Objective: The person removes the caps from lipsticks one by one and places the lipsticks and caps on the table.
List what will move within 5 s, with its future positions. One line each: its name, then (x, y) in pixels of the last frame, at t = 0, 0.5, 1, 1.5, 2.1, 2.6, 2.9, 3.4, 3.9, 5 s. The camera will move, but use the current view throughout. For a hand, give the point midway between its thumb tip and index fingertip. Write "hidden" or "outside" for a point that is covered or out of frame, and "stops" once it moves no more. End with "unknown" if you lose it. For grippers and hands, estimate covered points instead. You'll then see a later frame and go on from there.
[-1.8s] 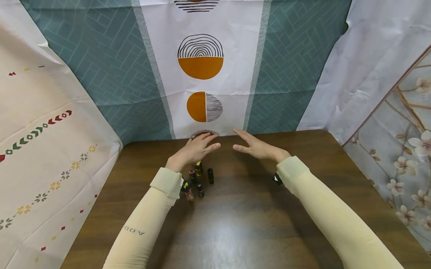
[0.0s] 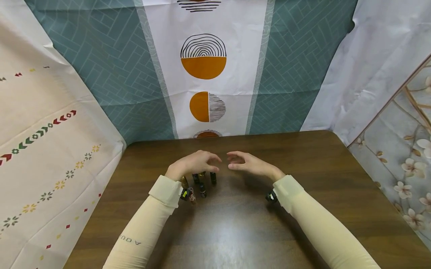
black lipstick cap: (213, 176) (213, 176) (213, 173) (213, 172) (218, 166) (221, 162) (222, 162) (224, 160) stops
black lipstick with copper tube: (214, 182) (214, 182) (213, 182) (214, 181) (220, 175) (223, 170) (224, 170) (224, 168) stops
left hand: (219, 166) (217, 172) (215, 175) (214, 173) (220, 165) (223, 157) (224, 155) (226, 151) stops
right hand: (225, 160) (224, 164) (223, 167) (222, 167) (220, 171) (220, 168) (220, 168) (221, 165) stops

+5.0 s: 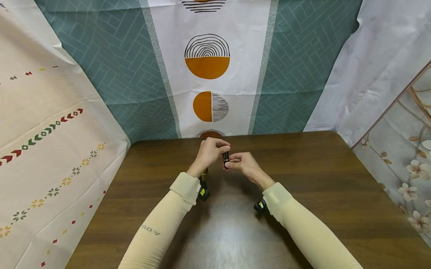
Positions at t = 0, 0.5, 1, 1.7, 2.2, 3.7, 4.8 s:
black lipstick cap: (226, 156) (226, 155) (217, 138) (228, 144) (240, 147) (266, 156) (272, 158)
black lipstick with copper tube: (227, 164) (227, 163) (227, 170) (237, 156) (254, 146) (279, 155) (279, 158)
left hand: (228, 147) (228, 145) (219, 131) (230, 135) (242, 139) (269, 155) (274, 158)
right hand: (223, 162) (223, 161) (225, 171) (235, 159) (251, 148) (277, 158) (277, 162)

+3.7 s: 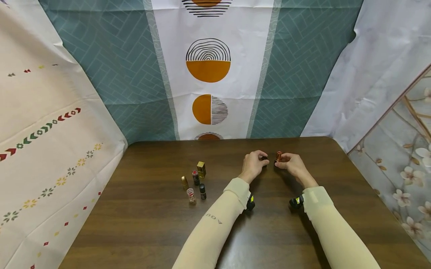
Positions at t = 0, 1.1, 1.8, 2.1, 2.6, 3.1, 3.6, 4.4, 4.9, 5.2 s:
left hand: (267, 158) (272, 162) (268, 146) (267, 143) (255, 142) (244, 145) (228, 150) (215, 173) (212, 184) (209, 189)
right hand: (275, 162) (275, 166) (278, 145) (278, 137) (269, 137) (258, 143) (247, 147) (233, 158) (229, 164) (228, 166)

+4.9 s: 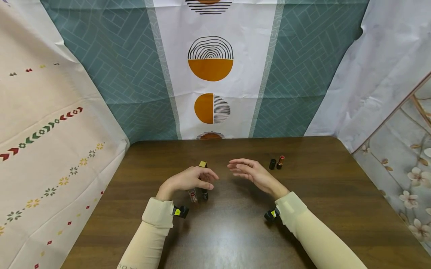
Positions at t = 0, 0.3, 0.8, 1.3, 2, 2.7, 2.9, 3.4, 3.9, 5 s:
small dark lipstick cap: (205, 191) (205, 191) (204, 189) (208, 190) (214, 183) (219, 172) (221, 172) (224, 171) (223, 170) (228, 157)
pink lipstick with black base: (205, 197) (205, 197) (205, 196) (210, 199) (217, 191) (220, 183) (222, 181) (226, 181) (227, 180) (242, 166)
left hand: (214, 184) (211, 189) (208, 189) (210, 184) (216, 176) (221, 166) (222, 163) (225, 161) (223, 159) (230, 149)
right hand: (232, 164) (230, 166) (223, 172) (219, 177) (212, 186) (217, 180) (218, 177) (221, 176) (222, 178) (238, 166)

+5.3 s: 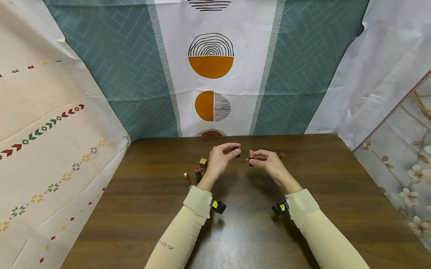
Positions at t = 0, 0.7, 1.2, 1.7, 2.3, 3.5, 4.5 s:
small dark lipstick cap: (237, 155) (254, 155) (265, 159) (272, 165) (275, 170) stops
pink lipstick with black base: (251, 158) (271, 155) (283, 154) (286, 158) (285, 167) stops
left hand: (239, 147) (255, 149) (266, 153) (273, 161) (279, 167) (276, 164) (256, 146)
right hand: (247, 159) (268, 154) (279, 155) (283, 159) (282, 166) (286, 160) (278, 142)

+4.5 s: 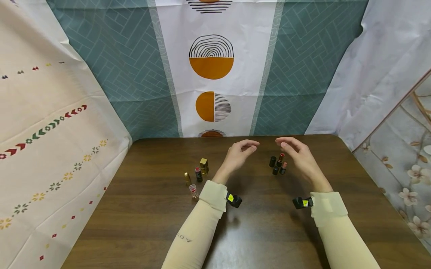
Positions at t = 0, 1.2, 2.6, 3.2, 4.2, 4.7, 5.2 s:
square gold lipstick: (204, 166) (204, 166) (204, 166) (204, 166) (205, 167) (208, 165) (214, 163)
left hand: (256, 146) (243, 140) (215, 144) (211, 151) (208, 161) (208, 159) (213, 157)
right hand: (277, 142) (257, 145) (238, 152) (230, 156) (222, 161) (220, 161) (216, 162)

